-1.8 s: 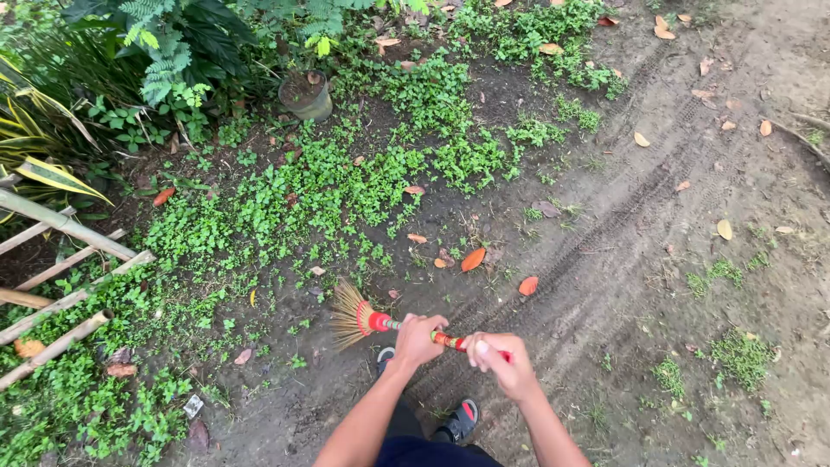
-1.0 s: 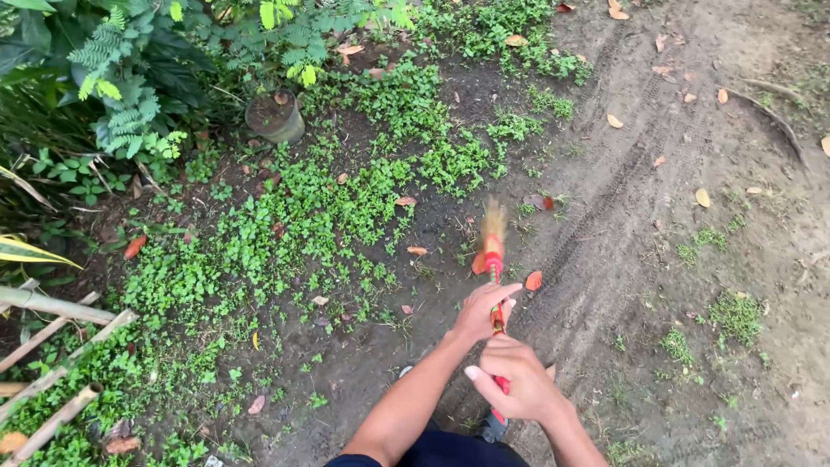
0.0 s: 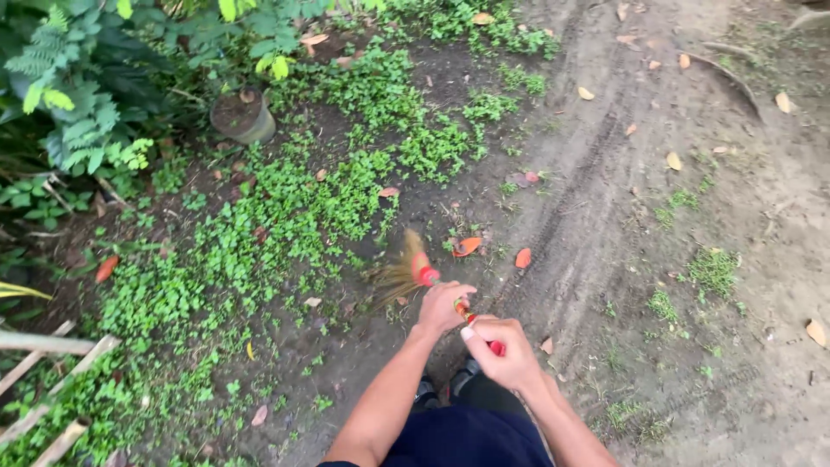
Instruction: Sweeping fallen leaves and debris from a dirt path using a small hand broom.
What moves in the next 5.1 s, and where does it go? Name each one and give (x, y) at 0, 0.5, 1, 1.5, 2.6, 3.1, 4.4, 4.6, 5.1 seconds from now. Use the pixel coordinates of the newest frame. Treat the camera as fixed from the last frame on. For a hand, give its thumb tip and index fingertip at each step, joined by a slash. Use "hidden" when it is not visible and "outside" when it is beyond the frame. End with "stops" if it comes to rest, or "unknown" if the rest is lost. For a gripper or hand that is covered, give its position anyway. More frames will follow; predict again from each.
straw broom with red patterned handle: (433, 282) (438, 258) (391, 287) (501, 212) (515, 176) (383, 252) (325, 212) (335, 225) (403, 140)
left hand: (465, 305)/(472, 292) (479, 290)/(489, 270) (435, 305)/(438, 286) (530, 247)/(534, 236) (535, 228)/(550, 204) (426, 264)/(429, 247) (388, 218)/(387, 199) (384, 232)/(384, 217) (439, 175)/(435, 159)
right hand: (467, 336)/(485, 350) (522, 313)/(540, 330) (448, 306)/(468, 316) (522, 284)/(553, 293) (557, 235)/(581, 247) (470, 217)/(476, 238) (410, 150)/(423, 172) (387, 190)/(400, 202) (398, 182)/(420, 182)

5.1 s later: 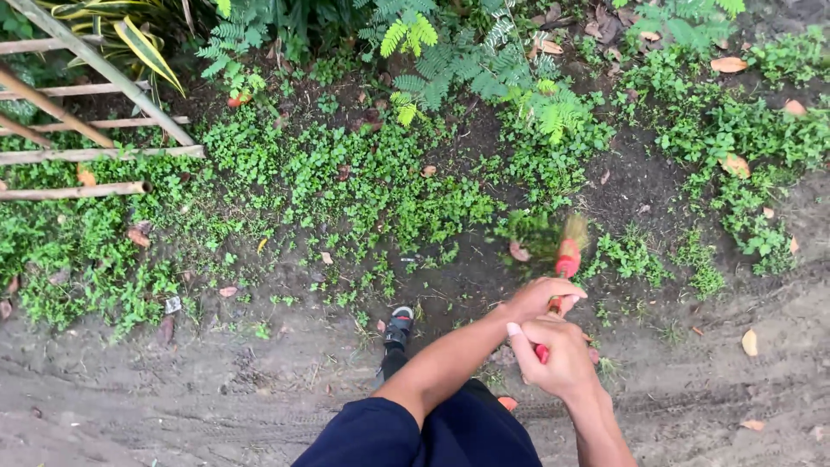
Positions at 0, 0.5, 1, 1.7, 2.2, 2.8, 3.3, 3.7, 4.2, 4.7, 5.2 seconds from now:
straw broom with red patterned handle: (565, 272) (415, 256) (267, 342) (306, 287) (242, 302) (385, 259) (334, 224) (270, 242) (363, 216) (311, 195) (357, 211)
left hand: (569, 317)/(582, 300) (467, 287)/(474, 274) (333, 356)/(334, 321) (357, 311)/(365, 296) (308, 300)/(291, 272) (419, 292)/(424, 271) (377, 243)/(381, 244) (329, 253)/(328, 235) (401, 245)/(405, 235) (359, 232)/(365, 215) (389, 245)/(397, 239)
right hand: (513, 329)/(531, 348) (449, 385)/(477, 393) (316, 382)/(330, 387) (256, 429)/(283, 430) (257, 356)/(283, 363) (350, 329)/(371, 339) (297, 346)/(321, 344) (325, 282)/(333, 294) (325, 277)/(345, 291) (280, 303)/(307, 312) (298, 278)/(316, 292)

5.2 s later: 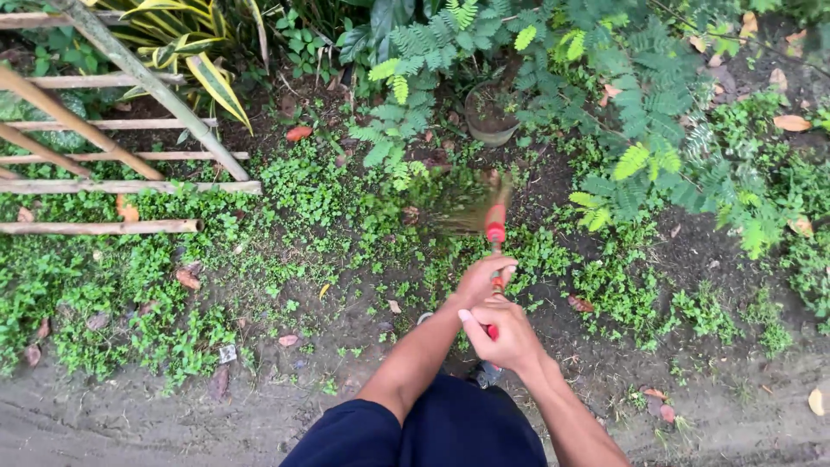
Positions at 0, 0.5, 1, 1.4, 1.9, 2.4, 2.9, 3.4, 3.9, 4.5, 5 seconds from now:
straw broom with red patterned handle: (497, 244) (502, 229) (482, 267) (607, 266) (572, 236) (504, 224) (665, 214) (596, 175) (717, 266) (821, 301) (752, 347)
left hand: (511, 276)/(518, 270) (531, 259)/(534, 250) (507, 295)/(508, 285) (611, 300)/(620, 291) (585, 276)/(595, 254) (523, 250)/(521, 240) (654, 245)/(649, 240) (590, 238)/(591, 233) (692, 304)/(685, 298) (786, 362)/(802, 351) (728, 398)/(745, 403)
right hand: (466, 318)/(486, 333) (531, 333)/(558, 345) (538, 325)/(556, 339) (612, 332)/(626, 346) (641, 348)/(667, 356) (549, 287)/(566, 297) (593, 251)/(611, 267) (629, 253)/(644, 270) (682, 295)/(695, 317) outside outside

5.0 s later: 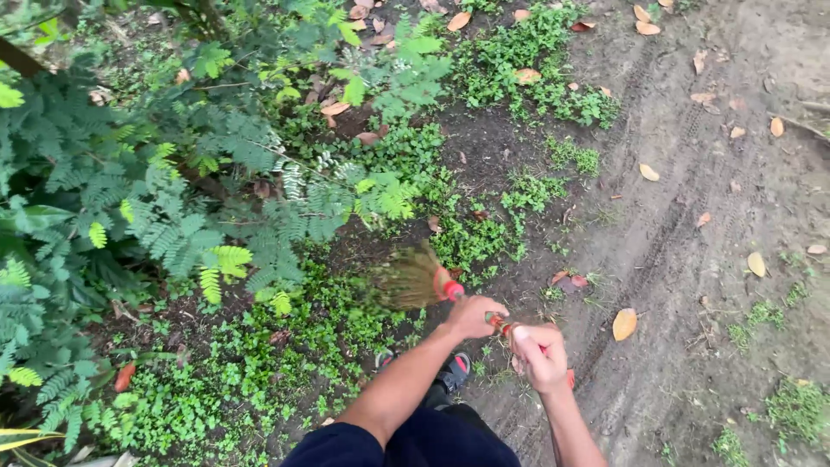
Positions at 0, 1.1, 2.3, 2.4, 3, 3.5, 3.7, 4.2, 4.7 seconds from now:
straw broom with red patterned handle: (458, 294) (454, 275) (538, 279) (576, 284) (634, 308) (728, 422) outside outside outside
left hand: (495, 324)/(508, 314) (481, 309)/(488, 303) (550, 330)/(570, 324) (579, 336)/(595, 328) (638, 368)/(674, 360) (671, 446)/(689, 446) outside outside outside
right hand: (525, 330)/(530, 358) (525, 319)/(523, 340) (605, 336)/(591, 355) (602, 342)/(596, 357) outside outside outside outside outside

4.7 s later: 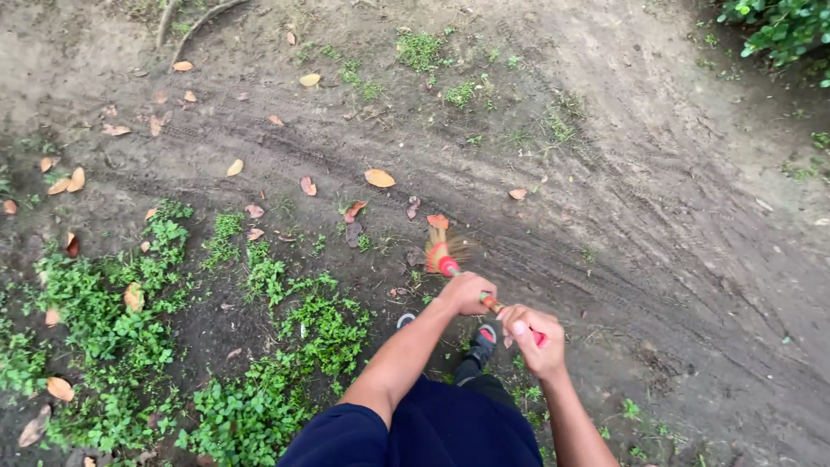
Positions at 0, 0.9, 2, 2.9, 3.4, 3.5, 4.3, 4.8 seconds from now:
straw broom with red patterned handle: (454, 272) (468, 239) (483, 211) (369, 222) (433, 246) (406, 249) (300, 205) (468, 207)
left hand: (490, 308)/(491, 300) (499, 291)/(506, 283) (508, 264)/(511, 257) (417, 264)/(412, 254) (470, 284)/(472, 277) (442, 290)/(446, 279) (356, 251)/(352, 243) (483, 267)/(492, 259)
right hand: (515, 321)/(514, 338) (492, 308)/(495, 318) (520, 287)/(510, 300) (463, 288)/(452, 304) (436, 303)/(442, 317) (407, 294)/(411, 309) (368, 271)/(362, 288) (430, 268)/(436, 285)

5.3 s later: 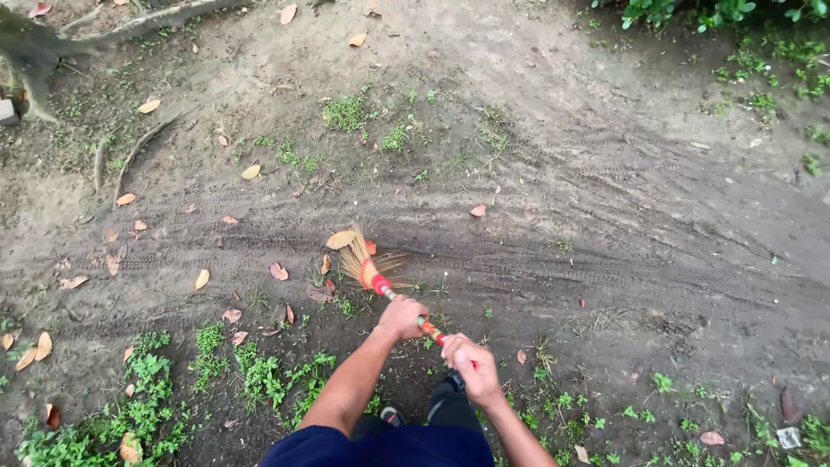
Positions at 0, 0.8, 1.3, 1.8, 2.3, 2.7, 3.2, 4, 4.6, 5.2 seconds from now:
straw broom with red patterned handle: (389, 293) (633, 257) (545, 244) (443, 239) (640, 207) (529, 218) (451, 219) (471, 203) (440, 188) (479, 159)
left hand: (429, 330)/(424, 323) (655, 309)/(658, 298) (563, 285)/(558, 276) (486, 265)/(485, 260) (663, 256)/(660, 245) (563, 256)/(561, 247) (500, 249)/(498, 243) (515, 230)/(513, 225) (509, 213)/(506, 208) (494, 178)/(488, 172)
right hand: (457, 355)/(458, 368) (771, 350)/(754, 370) (598, 306)/(608, 319) (585, 263)/(580, 287) (720, 264)/(711, 284) (611, 257)/(616, 271) (593, 243)/(589, 266) (537, 232)/(544, 243) (615, 175)/(604, 205) (465, 210)/(487, 210)

